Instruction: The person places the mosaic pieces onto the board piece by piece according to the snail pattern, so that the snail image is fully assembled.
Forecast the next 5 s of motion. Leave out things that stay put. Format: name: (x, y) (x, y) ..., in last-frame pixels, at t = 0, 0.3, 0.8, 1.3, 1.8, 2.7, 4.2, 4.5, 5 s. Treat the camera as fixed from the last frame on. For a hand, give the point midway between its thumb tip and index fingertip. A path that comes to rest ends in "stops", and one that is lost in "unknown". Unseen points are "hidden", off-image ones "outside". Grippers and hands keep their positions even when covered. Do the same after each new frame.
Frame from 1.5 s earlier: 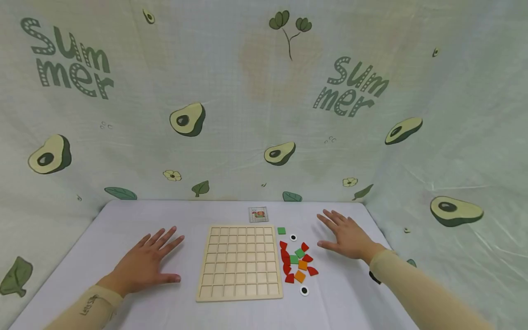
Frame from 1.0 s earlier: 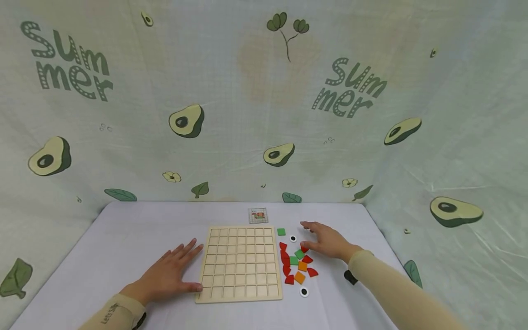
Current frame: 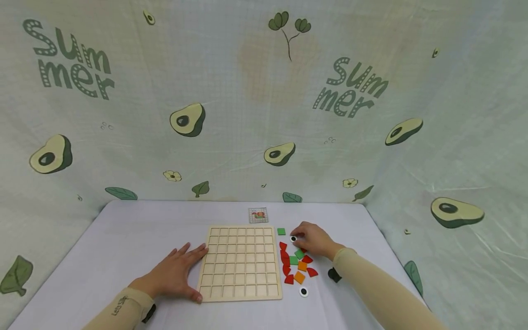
round black-and-white eye piece: (294, 238) (294, 238) (281, 227) (235, 229) (224, 237) stops
right hand: (293, 243) (294, 243) (281, 232) (234, 232) (223, 241) (239, 239) (302, 299) (304, 299) (304, 289)

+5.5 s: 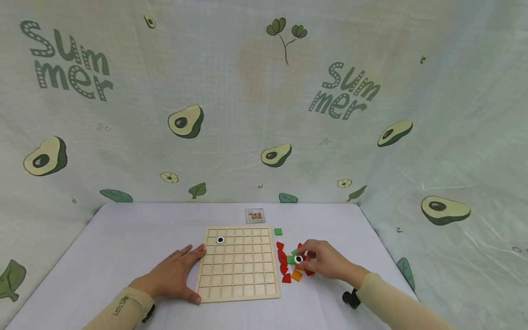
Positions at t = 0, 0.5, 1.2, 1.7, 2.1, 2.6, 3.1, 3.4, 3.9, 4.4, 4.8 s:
round black-and-white eye piece: (299, 259) (285, 244) (240, 233) (231, 238) stops
right hand: (299, 265) (286, 248) (240, 238) (229, 243) (229, 241) (231, 242) (275, 236) (300, 243) (304, 249) stops

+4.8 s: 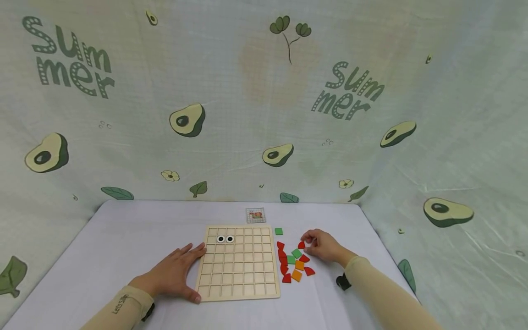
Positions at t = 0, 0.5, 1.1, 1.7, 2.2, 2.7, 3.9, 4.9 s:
red quarter-circle piece: (302, 245) (302, 245) (302, 243) (302, 241) (299, 239) (278, 233) (221, 246) (220, 249)
right hand: (305, 249) (305, 250) (304, 247) (305, 246) (301, 243) (279, 236) (221, 250) (257, 243)

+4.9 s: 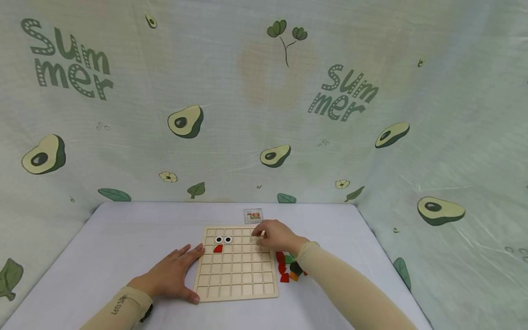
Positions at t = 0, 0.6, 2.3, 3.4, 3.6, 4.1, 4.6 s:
red quarter-circle piece: hidden (302, 259) (306, 250) (304, 249) (304, 249) (305, 247) (302, 242)
right hand: (255, 243) (302, 256) (304, 255) (304, 255) (305, 254) (305, 252) (302, 247)

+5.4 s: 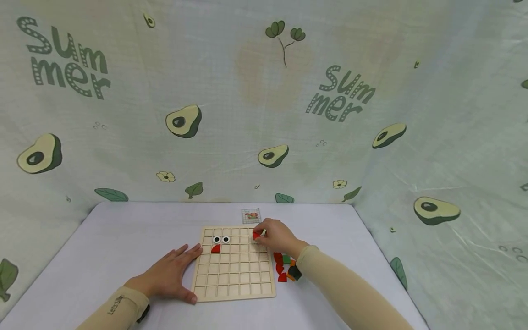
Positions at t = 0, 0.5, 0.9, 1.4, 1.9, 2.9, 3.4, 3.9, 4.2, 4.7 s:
red quarter-circle piece: (257, 236) (232, 244) (228, 246) stops
right hand: (255, 241) (230, 249) (226, 251) (226, 251) (230, 251) (294, 248) (285, 245) (279, 248) stops

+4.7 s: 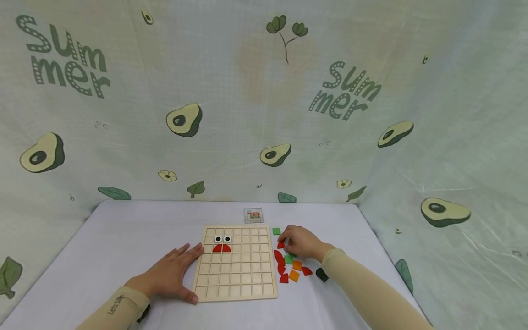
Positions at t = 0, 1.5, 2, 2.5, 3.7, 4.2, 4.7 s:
red quarter-circle piece: (280, 245) (282, 243) (282, 242) (267, 241) (237, 248) stops
right hand: (282, 249) (284, 248) (283, 247) (267, 244) (238, 252) (274, 246) (300, 264)

